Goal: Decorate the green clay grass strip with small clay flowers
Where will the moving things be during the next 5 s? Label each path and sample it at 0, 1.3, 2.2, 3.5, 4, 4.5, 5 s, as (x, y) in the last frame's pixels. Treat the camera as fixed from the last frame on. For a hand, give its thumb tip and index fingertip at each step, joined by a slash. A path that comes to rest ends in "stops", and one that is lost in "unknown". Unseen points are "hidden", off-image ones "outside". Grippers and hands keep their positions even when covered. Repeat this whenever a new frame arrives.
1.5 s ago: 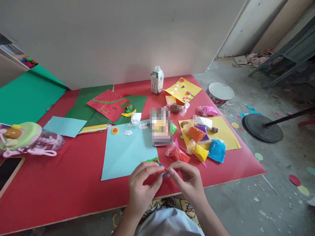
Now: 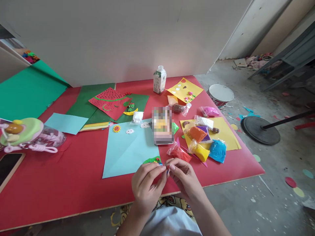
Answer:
tiny red clay piece: (167, 168) (160, 158) stops
left hand: (163, 168)/(166, 169) (159, 178)/(164, 170) (163, 182)/(166, 174) stops
right hand: (168, 165)/(167, 169) (161, 154)/(161, 158) (161, 158)/(164, 164) (163, 160)/(162, 159) (162, 159)/(162, 159) (163, 160)/(161, 159) (165, 160)/(162, 160)

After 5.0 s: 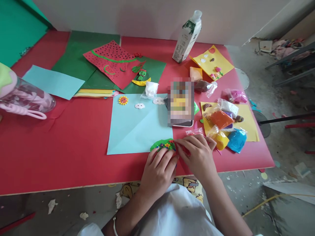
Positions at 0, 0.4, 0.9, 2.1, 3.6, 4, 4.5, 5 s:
plastic bag of red clay: (193, 134) (193, 134) (197, 143) (200, 149) (196, 148) (195, 148) (198, 145) (198, 145)
tiny red clay piece: hidden hidden hidden hidden hidden (181, 147) (178, 143) (179, 140)
left hand: (172, 162)/(178, 156) (171, 162)/(178, 156) (172, 161)/(180, 158) (177, 146)/(184, 147) (177, 146)/(186, 148) (175, 145)/(181, 149) (174, 142)/(177, 144) (174, 139)/(180, 140)
right hand: (179, 142)/(175, 141) (180, 143)/(175, 141) (189, 140)/(191, 131) (198, 151)/(202, 144) (196, 153)/(194, 151) (195, 154)/(192, 151) (198, 151)/(196, 149) (199, 150)/(196, 148)

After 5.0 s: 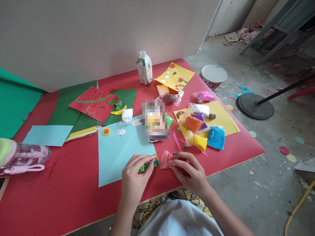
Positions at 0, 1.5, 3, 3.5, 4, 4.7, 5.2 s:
left hand: (151, 160)/(157, 159) (150, 160)/(152, 163) (152, 160)/(150, 168) (149, 159)/(152, 158) (147, 158)/(149, 160) (147, 159)/(150, 159) (149, 159)/(152, 159)

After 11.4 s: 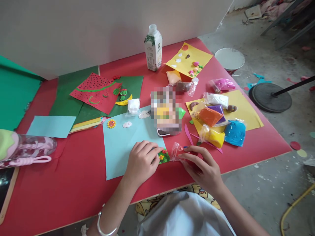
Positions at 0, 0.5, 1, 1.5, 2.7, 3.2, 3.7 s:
plastic bag of red clay: (180, 152) (179, 159) (178, 164) (177, 164) (187, 176) (185, 177) (184, 173)
left hand: (154, 151)/(163, 150) (170, 160)/(173, 162) (171, 163)/(173, 167) (170, 162)/(171, 167) (174, 168)/(170, 161) (171, 168)/(165, 155) (167, 167)/(162, 155)
right hand: (187, 157)/(181, 156) (186, 164)/(179, 165) (186, 169)/(179, 170) (186, 170)/(179, 172) (188, 183)/(182, 183) (188, 184)/(182, 181) (187, 181)/(183, 177)

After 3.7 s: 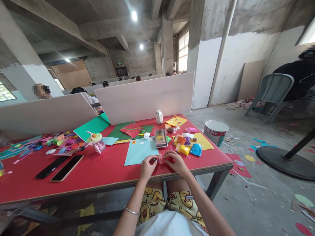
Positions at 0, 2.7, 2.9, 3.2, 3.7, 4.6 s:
left hand: (159, 159)/(157, 155) (159, 159)/(158, 155) (159, 159)/(158, 154) (160, 160)/(159, 155) (165, 160)/(164, 156) unknown

